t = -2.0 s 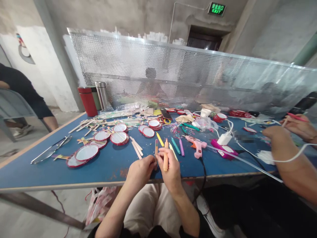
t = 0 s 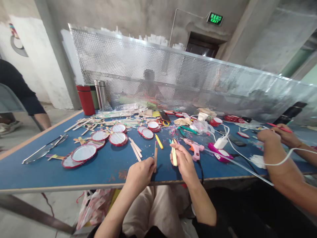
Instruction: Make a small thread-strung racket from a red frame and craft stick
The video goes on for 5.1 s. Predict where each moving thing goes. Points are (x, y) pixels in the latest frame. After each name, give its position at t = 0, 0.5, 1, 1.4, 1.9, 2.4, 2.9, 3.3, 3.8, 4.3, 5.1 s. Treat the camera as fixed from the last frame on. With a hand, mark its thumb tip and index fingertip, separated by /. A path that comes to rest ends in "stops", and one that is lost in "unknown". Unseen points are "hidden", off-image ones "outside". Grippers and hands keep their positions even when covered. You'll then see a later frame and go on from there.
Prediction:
pale yellow marker: hidden (173, 167) (167, 172) stops

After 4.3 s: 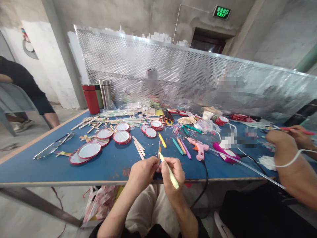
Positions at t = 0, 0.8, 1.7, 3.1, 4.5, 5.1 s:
pale yellow marker: (169, 171) (169, 172) (170, 172) (169, 172) (171, 172) (168, 160)
right hand: (164, 163)/(163, 161) (164, 163)/(164, 161) (165, 163)/(165, 161) (163, 164)/(163, 161) (165, 164)/(165, 161) (160, 157)/(163, 151)

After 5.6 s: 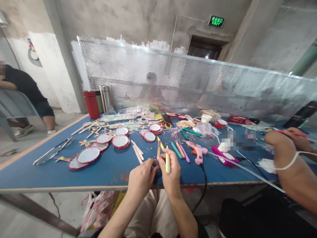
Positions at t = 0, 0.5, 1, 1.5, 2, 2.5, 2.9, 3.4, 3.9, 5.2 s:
pale yellow marker: (167, 160) (167, 162) (173, 174) (169, 175) (170, 174) (168, 174) (172, 173) (169, 174) stops
left hand: (155, 168)/(153, 168) (154, 168)/(153, 171) (153, 168)/(153, 174) stops
right hand: (160, 157)/(161, 151) (161, 158)/(162, 152) (171, 166)/(166, 162) (164, 169)/(164, 166) (167, 168)/(166, 166) (165, 168)/(165, 166) (170, 166)/(168, 166) (167, 167)/(165, 166) stops

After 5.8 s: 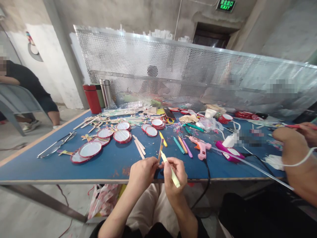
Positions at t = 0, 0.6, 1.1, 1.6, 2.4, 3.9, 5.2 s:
wooden craft stick with colored tip: (160, 151) (160, 150) (160, 151) (159, 143) (158, 139) (159, 144) (161, 146)
pale yellow marker: (171, 170) (172, 169) (173, 168) (168, 152) (166, 139) (175, 159) (168, 157)
left hand: (156, 163)/(155, 169) (156, 163)/(155, 167) (156, 163)/(155, 167) (155, 154)/(156, 159) (155, 150)/(155, 147) (157, 154)/(158, 161) (158, 154)/(157, 163)
right hand: (167, 164)/(167, 160) (168, 163)/(168, 161) (169, 163)/(169, 159) (160, 151)/(162, 144) (159, 138)/(162, 134) (170, 156)/(169, 154) (163, 157)/(160, 152)

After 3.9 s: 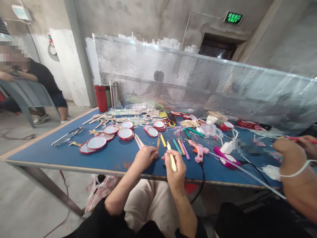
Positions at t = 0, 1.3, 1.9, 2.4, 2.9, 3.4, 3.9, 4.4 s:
pale yellow marker: (172, 157) (165, 155) (166, 158) (165, 158) (165, 158) (166, 158) stops
right hand: (167, 155)/(166, 152) (161, 154)/(159, 150) (162, 160)/(158, 154) (160, 160)/(157, 154) (161, 160)/(158, 154) (162, 160)/(159, 153) stops

